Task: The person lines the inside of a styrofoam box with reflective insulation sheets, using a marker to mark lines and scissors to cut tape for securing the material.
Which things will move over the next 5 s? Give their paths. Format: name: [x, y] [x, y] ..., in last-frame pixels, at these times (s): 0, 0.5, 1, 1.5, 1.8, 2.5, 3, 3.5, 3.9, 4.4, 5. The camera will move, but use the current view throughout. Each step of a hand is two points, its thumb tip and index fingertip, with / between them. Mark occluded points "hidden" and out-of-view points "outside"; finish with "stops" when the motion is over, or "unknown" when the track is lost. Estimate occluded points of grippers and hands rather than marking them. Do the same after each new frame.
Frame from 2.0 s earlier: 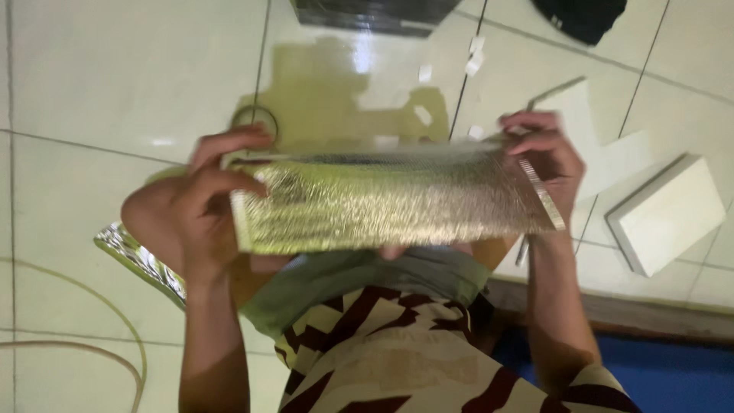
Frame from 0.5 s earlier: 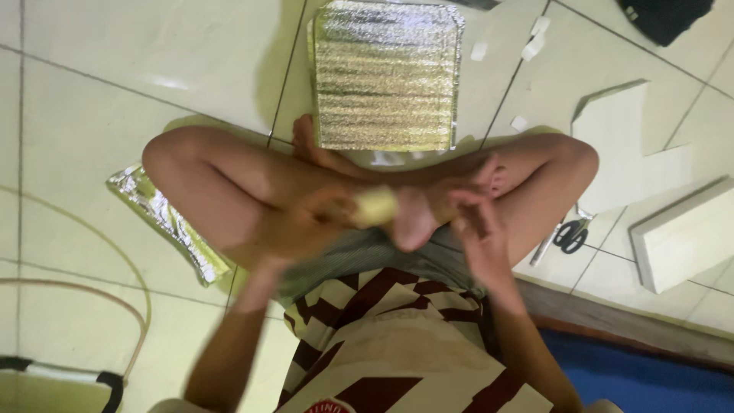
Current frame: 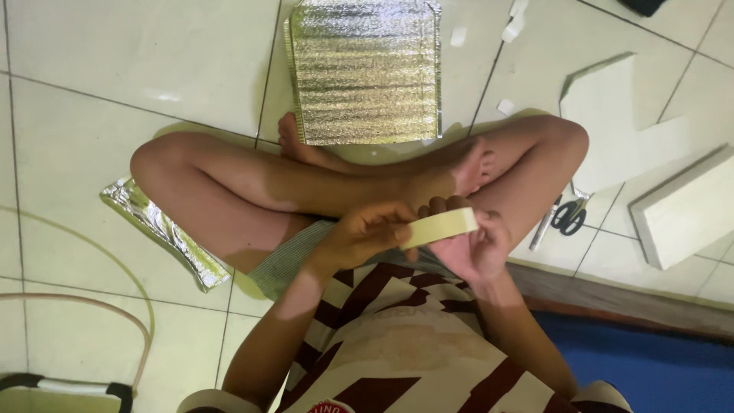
roll of white tape: [438, 228] [443, 234] [405, 236] [431, 215] [439, 225] [442, 222] [437, 203] [449, 185] [453, 187] [459, 198] [454, 199]
black-handled scissors: [573, 209] [573, 209] [573, 209] [573, 209] [573, 209] [573, 209] [573, 209] [573, 209] [573, 209] [589, 211] [648, 200]
left hand: [408, 230]/[419, 231] [407, 227]/[419, 225] [389, 201]/[397, 205] [417, 230]/[416, 223] [414, 233]/[422, 227] [430, 235]/[438, 187] [464, 221]/[469, 176] [468, 198]/[466, 144] [465, 175]/[477, 141] [464, 178]/[473, 157] [457, 166]/[467, 142]
right hand: [470, 221]/[458, 236] [481, 233]/[470, 240] [433, 244]/[427, 244] [429, 229]/[430, 226] [438, 227]/[443, 229] [451, 181]/[441, 192] [450, 183]/[431, 179] [563, 188]/[554, 183] [568, 216]/[589, 212] [563, 217]/[579, 220] [563, 248]/[557, 218]

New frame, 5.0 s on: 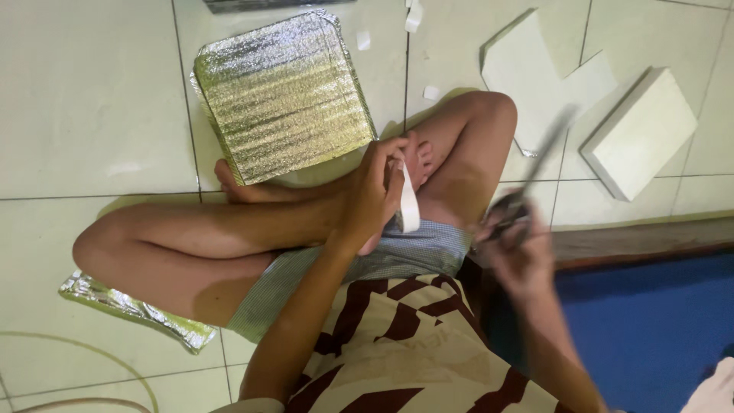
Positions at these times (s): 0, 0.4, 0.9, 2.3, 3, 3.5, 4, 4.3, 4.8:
roll of white tape: [404, 202] [380, 219] [382, 226] [354, 202] [361, 193] [364, 194] [363, 200] [361, 206] [357, 224]
black-handled scissors: [525, 187] [394, 208] [403, 187] [444, 203] [434, 196] [436, 195] [465, 193] [563, 155] [512, 186]
small piece of white tape: hidden hidden hidden hidden hidden hidden [394, 143] [391, 163] [443, 197]
left hand: [400, 168]/[403, 144] [402, 185]/[396, 151] [381, 199]/[386, 177] [369, 157]/[377, 138] [388, 186]/[384, 140] [390, 186]/[386, 139] [392, 190]/[388, 133] [396, 207]/[386, 160] [423, 227]/[442, 191]
right hand: [518, 224]/[508, 196] [425, 221]/[425, 184] [429, 198]/[429, 175] [503, 204]/[474, 175] [487, 189]/[461, 168] [483, 193]/[458, 169] [509, 200]/[485, 173] [568, 173]/[572, 161] [520, 180]/[530, 171]

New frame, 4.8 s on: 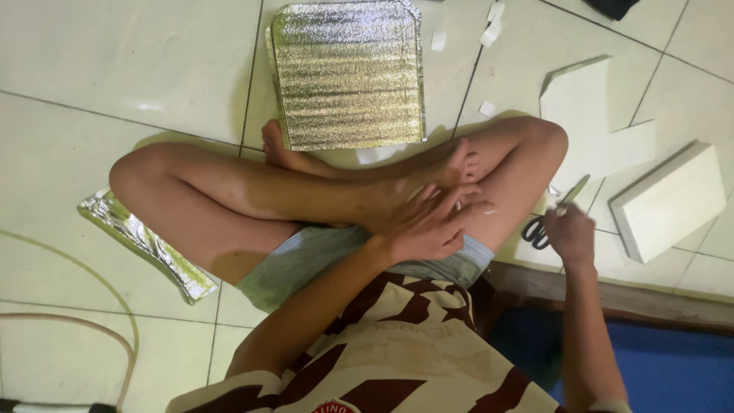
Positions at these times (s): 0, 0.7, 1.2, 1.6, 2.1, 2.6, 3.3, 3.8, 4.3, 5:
square reflective insulation sheet: [347, 75] [347, 75] [344, 75] [348, 146] [352, 205] [354, 201] [365, 190] [374, 188] [381, 191] [393, 156]
roll of white tape: [439, 213] [430, 243] [430, 243] [430, 243] [430, 243] [430, 243] [430, 243] [430, 243] [430, 243] hidden
black-handled scissors: [553, 213] [553, 254] stops
small piece of white tape: [486, 209] [509, 168] [515, 122] [519, 110] [480, 167] [473, 164] [485, 158] [483, 170] [472, 166] hidden
left hand: [458, 234]/[488, 203] [412, 150]/[411, 111] [386, 112]/[385, 105] [403, 131]/[397, 105] [432, 180]/[444, 148] [433, 184]/[447, 162] [458, 171]/[437, 155] [458, 181]/[440, 172] [462, 184]/[449, 166] [456, 211]/[459, 192]
right hand: [548, 211]/[559, 205] [512, 173]/[508, 175] [498, 152]/[517, 128] [538, 111]/[531, 112] [493, 164]/[501, 161] [486, 161]/[494, 160] [482, 161]/[507, 157] [502, 169]/[544, 146] [492, 158]/[494, 157] [529, 207]/[519, 198]

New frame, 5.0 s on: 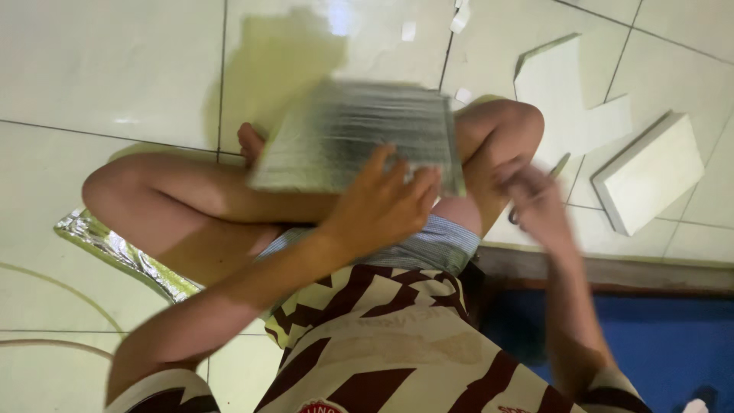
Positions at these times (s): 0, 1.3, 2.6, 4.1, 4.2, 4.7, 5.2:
square reflective insulation sheet: [361, 140] [341, 61] stops
roll of white tape: hidden [395, 223] [394, 254] [408, 251] stops
black-handled scissors: [544, 184] [544, 184] [544, 184] [544, 184] [544, 184] [536, 187] [510, 251]
left hand: [429, 192]/[431, 173] [389, 202]/[396, 189] [409, 255]/[403, 237] [415, 271]/[424, 234] [416, 272]/[425, 233] [417, 263]/[424, 223] [417, 266]/[427, 223]
right hand: [504, 186]/[494, 177] [414, 256]/[421, 248] [402, 269]/[398, 236] [516, 197]/[534, 188] [518, 195]/[538, 188] [530, 201]/[544, 195] [534, 289]/[512, 259]

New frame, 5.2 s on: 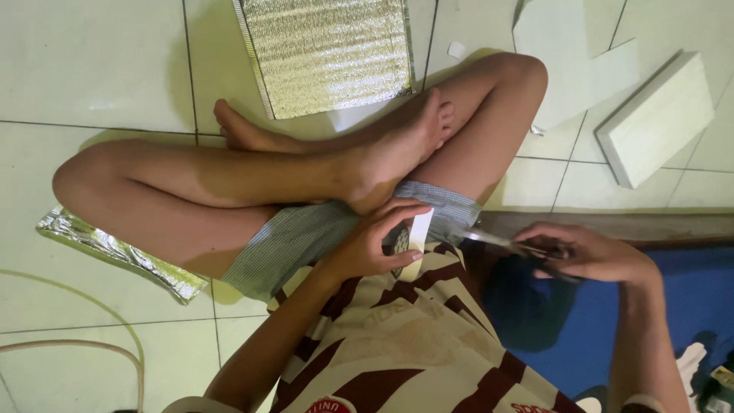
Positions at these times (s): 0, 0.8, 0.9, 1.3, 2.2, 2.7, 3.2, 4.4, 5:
square reflective insulation sheet: [327, 41] [327, 41] [327, 41] [327, 41] [327, 41] [327, 41] [327, 33] [326, 23] [371, 145]
roll of white tape: [406, 243] [403, 246] [403, 247] [398, 245] [394, 221] stops
black-handled scissors: [518, 247] [485, 241] [485, 242] [548, 205] [517, 170] stops
small piece of white tape: hidden hidden hidden [410, 185] [437, 141] [458, 127] [476, 109] [454, 27] [458, 133]
left hand: [419, 257]/[428, 211] [418, 260]/[426, 209] [418, 260]/[427, 208] [418, 251]/[415, 183] [416, 190]/[424, 142] [361, 118]/[368, 73] [368, 101]/[364, 90] [360, 93]/[362, 87] [414, 107]/[410, 98]
right hand: [540, 271]/[517, 239] [510, 258]/[486, 237] [512, 256]/[486, 237] [555, 211]/[539, 190] [447, 153]/[440, 154] [469, 136]/[462, 138] [481, 120]/[478, 121] [439, 35]/[449, 24] [476, 141]/[480, 132]

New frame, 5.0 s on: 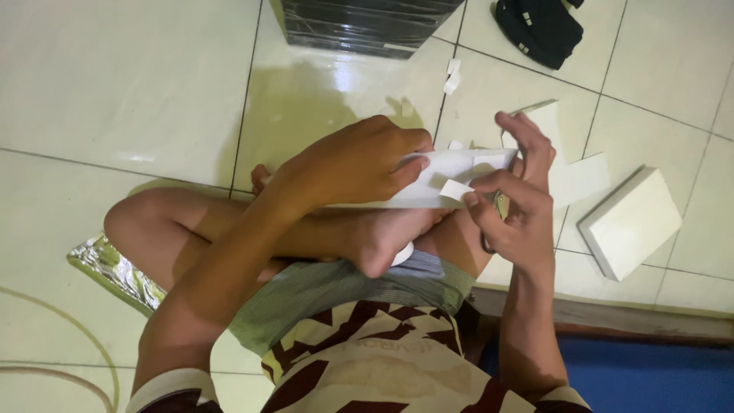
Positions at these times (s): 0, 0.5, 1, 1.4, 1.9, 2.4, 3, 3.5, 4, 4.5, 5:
square reflective insulation sheet: [396, 180] [379, 189] [379, 191] [382, 191] [379, 191] [327, 133] [318, 133] stops
roll of white tape: [400, 252] [400, 252] [400, 252] [400, 252] [400, 252] [400, 252] [410, 248] [389, 270] [362, 278] [346, 263] [343, 267]
black-handled scissors: [497, 212] [497, 212] [497, 212] [497, 212] [497, 212] [497, 212] [497, 212] [497, 212] [497, 201] [486, 229] [432, 278]
small piece of white tape: [455, 190] [444, 184] [448, 180] [439, 186] hidden hidden hidden hidden hidden hidden hidden
left hand: [423, 166]/[420, 161] [427, 168]/[417, 177] [432, 188]/[417, 178] [428, 188]/[434, 171] [415, 186]/[417, 172] [365, 182]/[372, 160] [379, 203]/[375, 179] [406, 297]/[394, 275] [382, 308]/[391, 276] [373, 297]/[380, 264] [375, 297]/[380, 259]
right hand: [469, 197]/[472, 190] [457, 195]/[461, 186] [454, 187]/[465, 183] [444, 187]/[479, 188] [450, 182]/[459, 164] [437, 256]/[430, 235] [411, 286]/[409, 276] [400, 332]/[393, 317] [496, 220]/[504, 208] [499, 253]/[493, 229] [466, 306]/[436, 278]

